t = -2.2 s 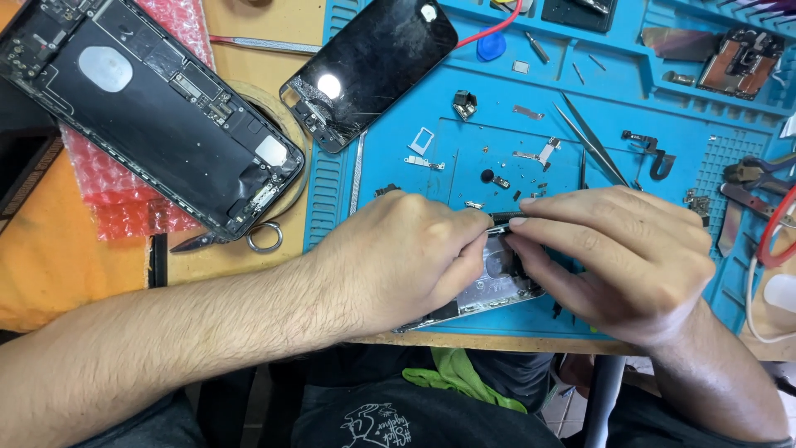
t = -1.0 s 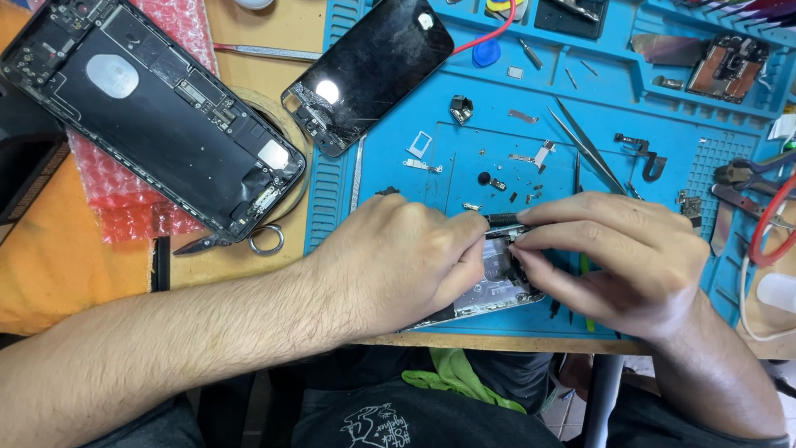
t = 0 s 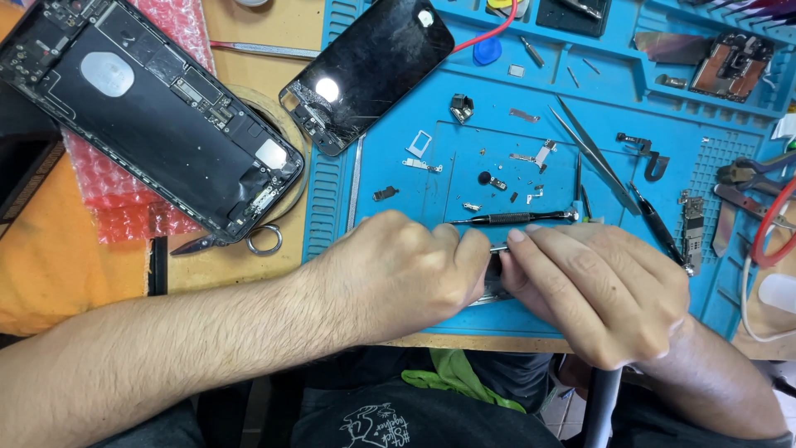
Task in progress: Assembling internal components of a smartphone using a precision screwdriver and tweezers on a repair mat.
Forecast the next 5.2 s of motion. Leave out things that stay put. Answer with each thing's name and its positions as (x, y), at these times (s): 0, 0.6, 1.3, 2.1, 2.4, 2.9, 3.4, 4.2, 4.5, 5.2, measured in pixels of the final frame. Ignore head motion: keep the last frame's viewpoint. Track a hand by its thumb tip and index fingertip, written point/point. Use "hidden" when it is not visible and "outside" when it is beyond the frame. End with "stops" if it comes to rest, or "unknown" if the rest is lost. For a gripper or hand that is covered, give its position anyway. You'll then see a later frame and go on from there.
silver phone rear housing: (463, 280) (462, 282) (467, 290) (467, 289) (471, 296) (474, 297) (480, 276) (495, 259) (497, 263) (514, 235)
left hand: (488, 263)/(447, 268) (490, 272)/(451, 276) (489, 275)/(453, 289) (485, 260)/(455, 280) (479, 262)/(460, 268) (483, 252)/(484, 258) (482, 238)/(481, 234) (487, 233)/(490, 224) (490, 236)/(494, 221) (489, 223)/(494, 197)
right hand: (506, 255)/(514, 235) (505, 261)/(515, 242) (514, 274)/(521, 253) (509, 261)/(519, 249) (501, 264)/(521, 250) (553, 231)/(541, 219) (548, 280)/(554, 232) (537, 264)/(556, 225) (544, 265)/(558, 226) (571, 248)/(591, 158)

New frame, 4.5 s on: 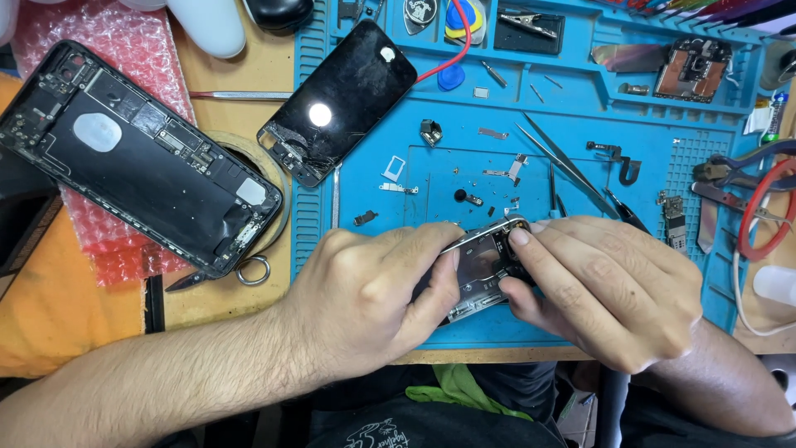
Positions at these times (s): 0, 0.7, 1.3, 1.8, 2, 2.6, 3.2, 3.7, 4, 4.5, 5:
silver phone rear housing: (460, 279) (478, 250) (480, 274) (486, 271) (489, 269) (478, 269) (438, 195) (417, 172) (420, 176) (432, 202) (447, 258)
left hand: (452, 254)/(455, 239) (448, 242)/(455, 216) (455, 250)/(472, 238) (452, 256)/(443, 276) (463, 262)/(468, 247) (466, 291)/(457, 272) (408, 168)/(434, 127) (395, 135)/(411, 93) (397, 138)/(419, 105) (413, 165)/(437, 129) (436, 215)/(471, 194)
right hand: (505, 278)/(515, 239) (535, 258)/(547, 171) (521, 265)/(512, 192) (523, 272)/(516, 193) (525, 265)/(516, 191) (514, 230)/(504, 176) (589, 163)/(607, 130) (546, 181)/(532, 159) (525, 205)/(515, 176) (538, 195)/(516, 174) (534, 206)/(526, 164)

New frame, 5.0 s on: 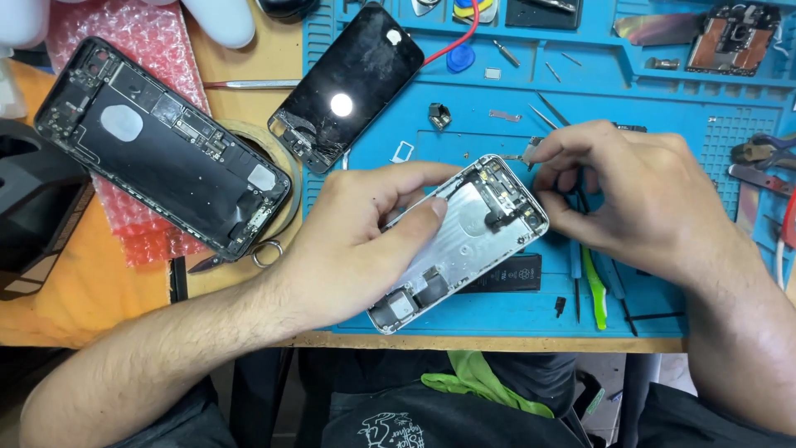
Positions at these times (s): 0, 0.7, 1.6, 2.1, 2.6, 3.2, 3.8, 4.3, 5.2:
silver phone rear housing: (450, 245) (466, 258) (469, 260) (463, 263) (461, 264) (467, 266) (461, 261) (466, 255) (465, 256)
tiny metal switch part: hidden (561, 211) (539, 246) (505, 246) (506, 249) hidden hidden hidden (569, 229)
left hand: (437, 202)/(476, 180) (466, 245)/(486, 223) (459, 260)/(494, 245) (455, 255)/(489, 247) (446, 248)/(483, 250) (452, 252)/(482, 252) (459, 254)/(480, 251) (466, 253)/(481, 253) (464, 254)/(478, 259)
right hand: (547, 193)/(537, 148) (574, 228)/(617, 214) (559, 296)/(576, 265) (569, 312)/(538, 272) (566, 308)/(527, 275) (572, 297)/(565, 254) (612, 301)/(560, 263) (582, 264)/(626, 224) (581, 231)/(590, 161)

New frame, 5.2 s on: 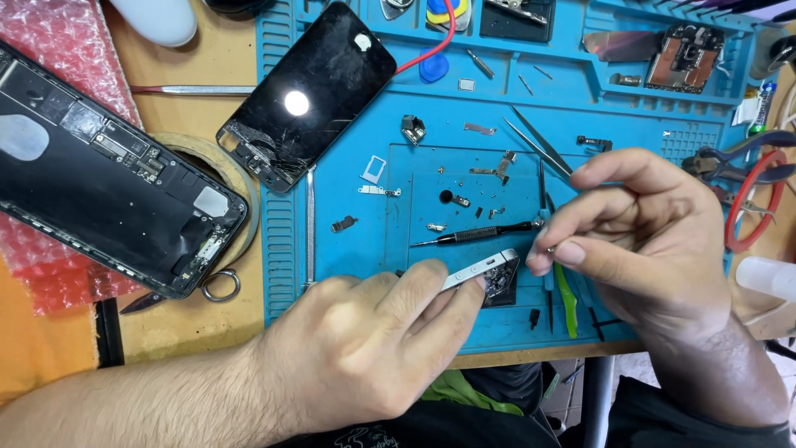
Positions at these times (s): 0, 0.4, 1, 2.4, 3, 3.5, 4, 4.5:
silver phone rear housing: (450, 286) (458, 285) (440, 299) (426, 331) (430, 331) (426, 326) (427, 328) (422, 322)
tiny metal switch part: (551, 250) (543, 246) (484, 268) hidden hidden hidden hidden hidden
left hand: (450, 286)/(463, 288) (458, 291)/(466, 289) (449, 291)/(468, 281) (435, 291)/(459, 271) (446, 301)/(450, 269) (435, 288)/(448, 261) (440, 292)/(448, 269) (427, 280)/(440, 256)
right hand: (563, 252)/(571, 181) (554, 246)/(562, 177) (508, 284)/(540, 271) (483, 289)/(521, 262) (478, 285)/(505, 262) (474, 279)/(486, 258) (474, 289)/(481, 274) (467, 264)/(474, 248)

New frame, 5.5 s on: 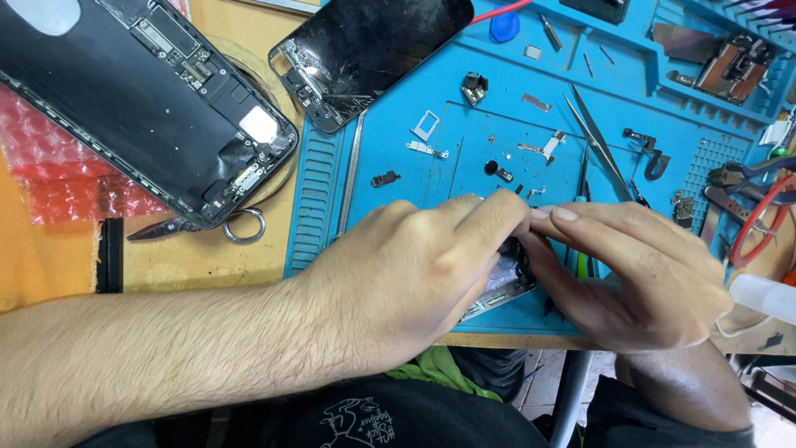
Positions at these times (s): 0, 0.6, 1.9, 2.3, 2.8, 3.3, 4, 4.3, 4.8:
silver phone rear housing: (470, 289) (469, 281) (463, 288) (475, 294) (480, 306) (503, 280) (498, 278) (489, 279) (477, 288)
left hand: (479, 253)/(497, 242) (458, 250)/(496, 247) (483, 264)/(499, 249) (490, 269)/(514, 239) (506, 270)/(520, 227) (519, 238)/(524, 183) (530, 232)/(519, 201) (533, 226)/(507, 221) (520, 234)/(496, 240)
right hand: (514, 226)/(554, 213) (519, 233)/(544, 221) (518, 243)/(534, 238) (522, 244)/(551, 232) (548, 246)/(568, 226) (542, 323)/(540, 183) (515, 345)/(522, 217) (504, 351)/(516, 222) (489, 356)/(514, 231)

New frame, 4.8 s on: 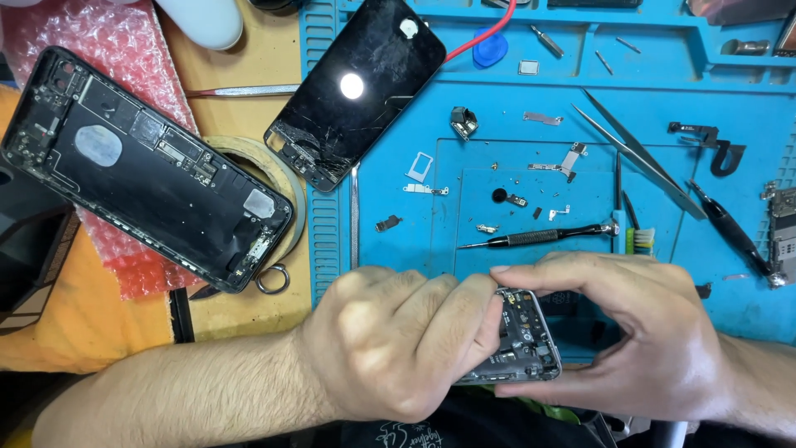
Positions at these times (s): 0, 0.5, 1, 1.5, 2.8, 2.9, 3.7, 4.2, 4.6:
silver phone rear housing: (463, 339) (461, 340) (450, 330) (442, 342) (450, 331) (448, 333) (444, 348) (443, 345) (454, 345)
left hand: (494, 286)/(472, 291) (484, 283)/(471, 299) (502, 366)/(492, 331) (502, 409)/(497, 368) (500, 338)/(483, 298) (493, 298)/(471, 296) (469, 285)/(457, 277) (471, 278)/(462, 273) (474, 284)/(473, 267)
right hand: (495, 401)/(507, 271) (497, 393)/(513, 276) (503, 359)/(534, 305) (508, 355)/(540, 331) (493, 364)/(526, 274) (492, 369)/(515, 267) (489, 399)/(491, 269) (496, 398)/(490, 267) (511, 391)/(488, 262)

